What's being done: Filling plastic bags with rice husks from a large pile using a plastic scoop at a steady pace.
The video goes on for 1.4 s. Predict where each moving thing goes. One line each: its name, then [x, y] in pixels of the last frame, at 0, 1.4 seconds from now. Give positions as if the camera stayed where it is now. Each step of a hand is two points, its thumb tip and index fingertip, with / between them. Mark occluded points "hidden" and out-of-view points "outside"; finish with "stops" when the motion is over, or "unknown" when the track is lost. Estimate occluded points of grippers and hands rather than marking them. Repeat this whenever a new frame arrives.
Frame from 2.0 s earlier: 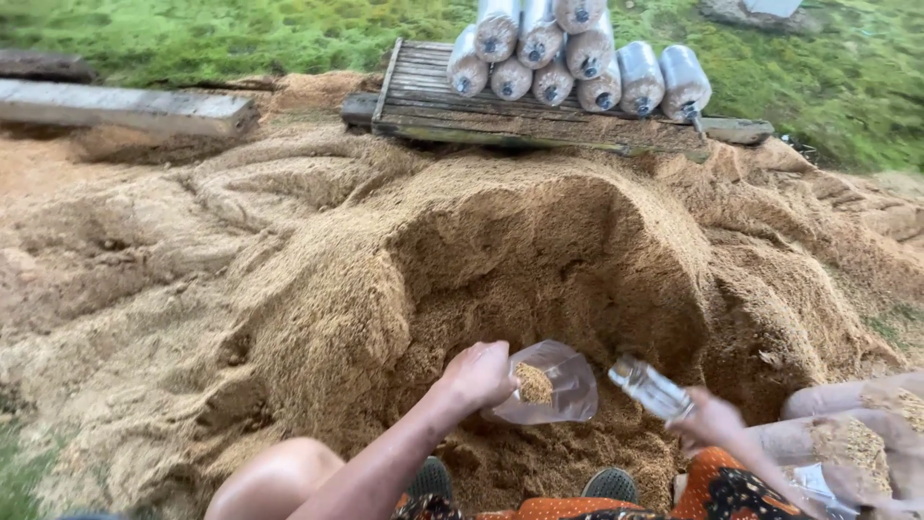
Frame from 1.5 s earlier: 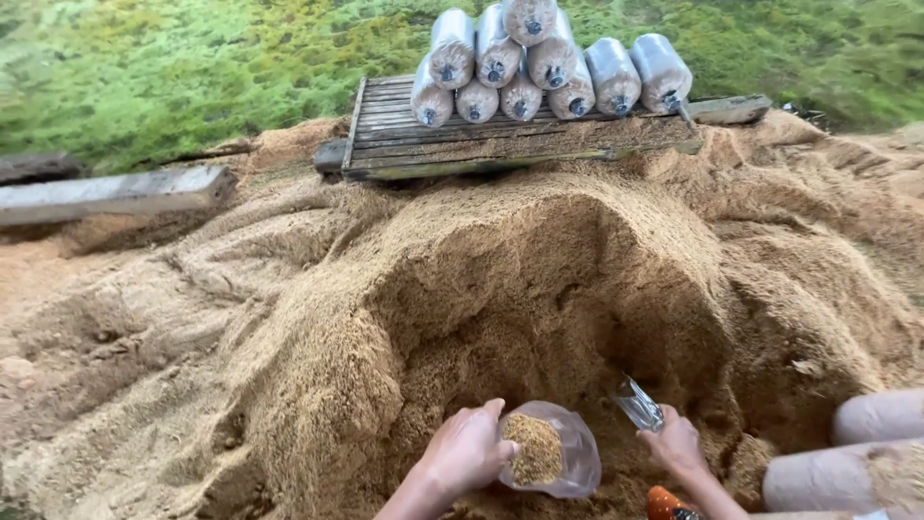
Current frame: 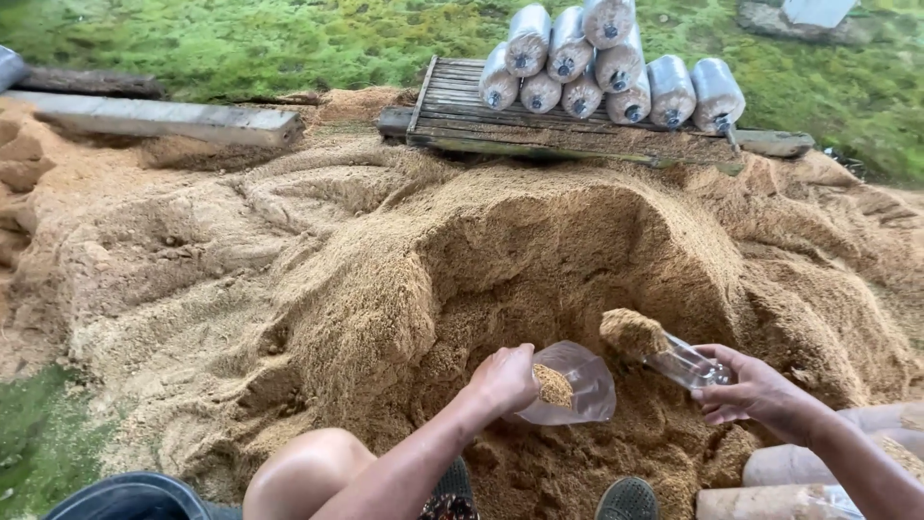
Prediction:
clear plastic bag of rice husks: [564, 386] [553, 423]
clear plastic scoop: [673, 358] [643, 369]
left hand: [518, 378]/[524, 369] [503, 354]/[494, 305]
right hand: [695, 399]/[681, 357] [697, 387]/[673, 340]

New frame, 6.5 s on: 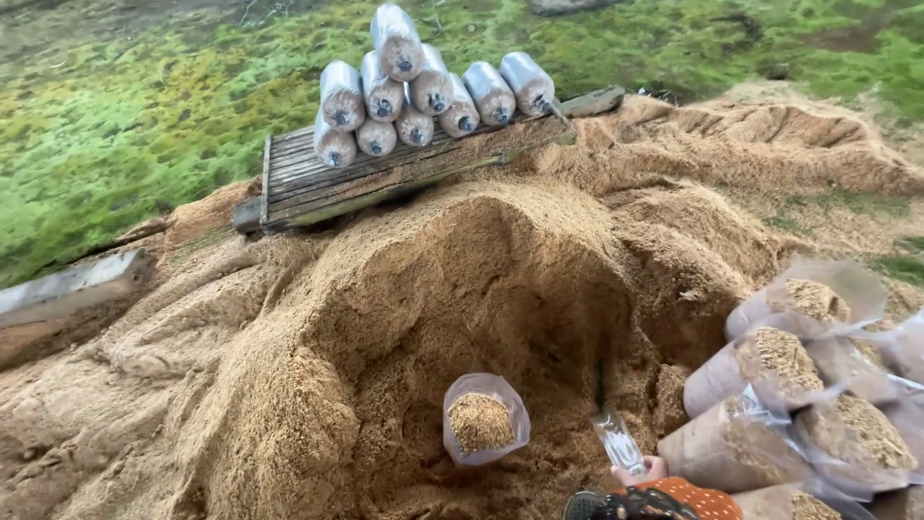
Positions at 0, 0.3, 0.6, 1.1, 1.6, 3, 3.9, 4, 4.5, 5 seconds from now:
clear plastic bag of rice husks: [484, 419] [484, 419] [484, 419] [472, 420] [468, 424] [462, 427] [479, 427] [477, 425] [473, 427] [470, 428]
clear plastic scoop: [618, 443] [602, 403] [585, 354] [579, 334] [574, 340] [546, 362] [518, 365] [517, 361] [535, 349] [552, 370]
right hand: [611, 497]/[638, 484] [599, 425]/[619, 420] [579, 369]/[594, 368] [572, 352]/[590, 339] [582, 363]/[588, 338] [568, 400]/[578, 369] [518, 378]/[524, 361] [519, 381]/[527, 361] [539, 380]/[545, 348] [580, 400]/[560, 353]

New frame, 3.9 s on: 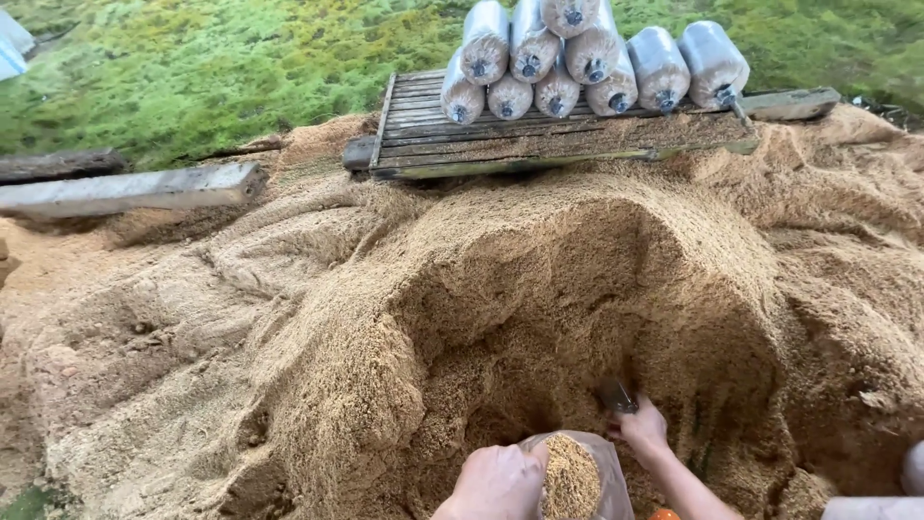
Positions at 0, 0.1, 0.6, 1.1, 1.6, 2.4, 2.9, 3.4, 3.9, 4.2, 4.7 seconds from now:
clear plastic scoop: [616, 396] [617, 392] [658, 396] [682, 436] [624, 446] [670, 446] [646, 379] [644, 365] [708, 390] [703, 436] [642, 464]
left hand: [530, 487]/[525, 456] [529, 488]/[526, 456] [528, 484]/[523, 469] [520, 473]/[539, 455] [536, 476]/[528, 466] [556, 513]/[522, 471] [545, 488]/[524, 473] [576, 494]/[541, 482] [541, 479]/[533, 475] [540, 483]/[530, 478] [542, 481]/[534, 471]
right hand: [614, 412]/[625, 394] [615, 417]/[629, 395] [656, 437]/[670, 399] [716, 491]/[697, 417] [688, 462]/[643, 446] [680, 495]/[695, 468] [646, 397]/[653, 398] [641, 395]/[654, 373] [721, 441]/[720, 392] [732, 483]/[717, 414] [689, 473]/[659, 455]

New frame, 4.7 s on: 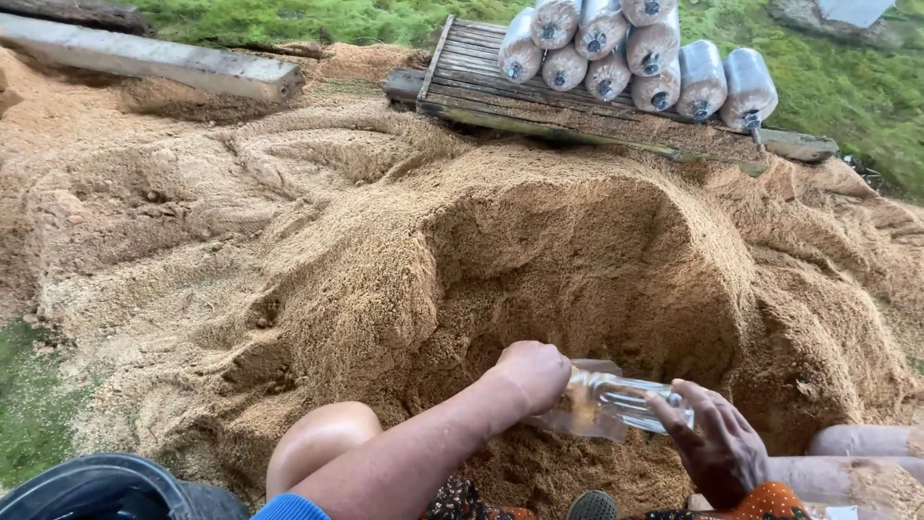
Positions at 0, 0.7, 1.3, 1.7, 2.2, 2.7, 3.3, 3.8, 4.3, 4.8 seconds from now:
clear plastic bag of rice husks: [582, 406] [595, 404] [586, 423] [577, 410] [580, 398] [570, 402] [573, 395] [560, 391] [560, 382] [566, 382]
clear plastic scoop: [632, 402] [664, 432] [668, 366] [667, 354] [695, 358] [651, 403] [622, 383] [641, 379] [651, 419] [642, 345]
left hand: [548, 397]/[541, 389] [532, 414]/[528, 409] [543, 419]/[523, 421] [533, 380]/[513, 390] [542, 384]/[534, 374] [537, 379]/[559, 366] [537, 371]/[548, 364] [536, 371]/[534, 354] [518, 363]/[516, 347] [521, 371]/[520, 352]
right hand: [668, 416]/[652, 394] [655, 463]/[670, 460] [667, 382]/[675, 376] [655, 375]/[676, 363] [696, 395]/[704, 366] [677, 442]/[661, 390] [654, 394]/[634, 363] [679, 407]/[672, 364] [652, 456]/[670, 435] [642, 362]/[647, 357]

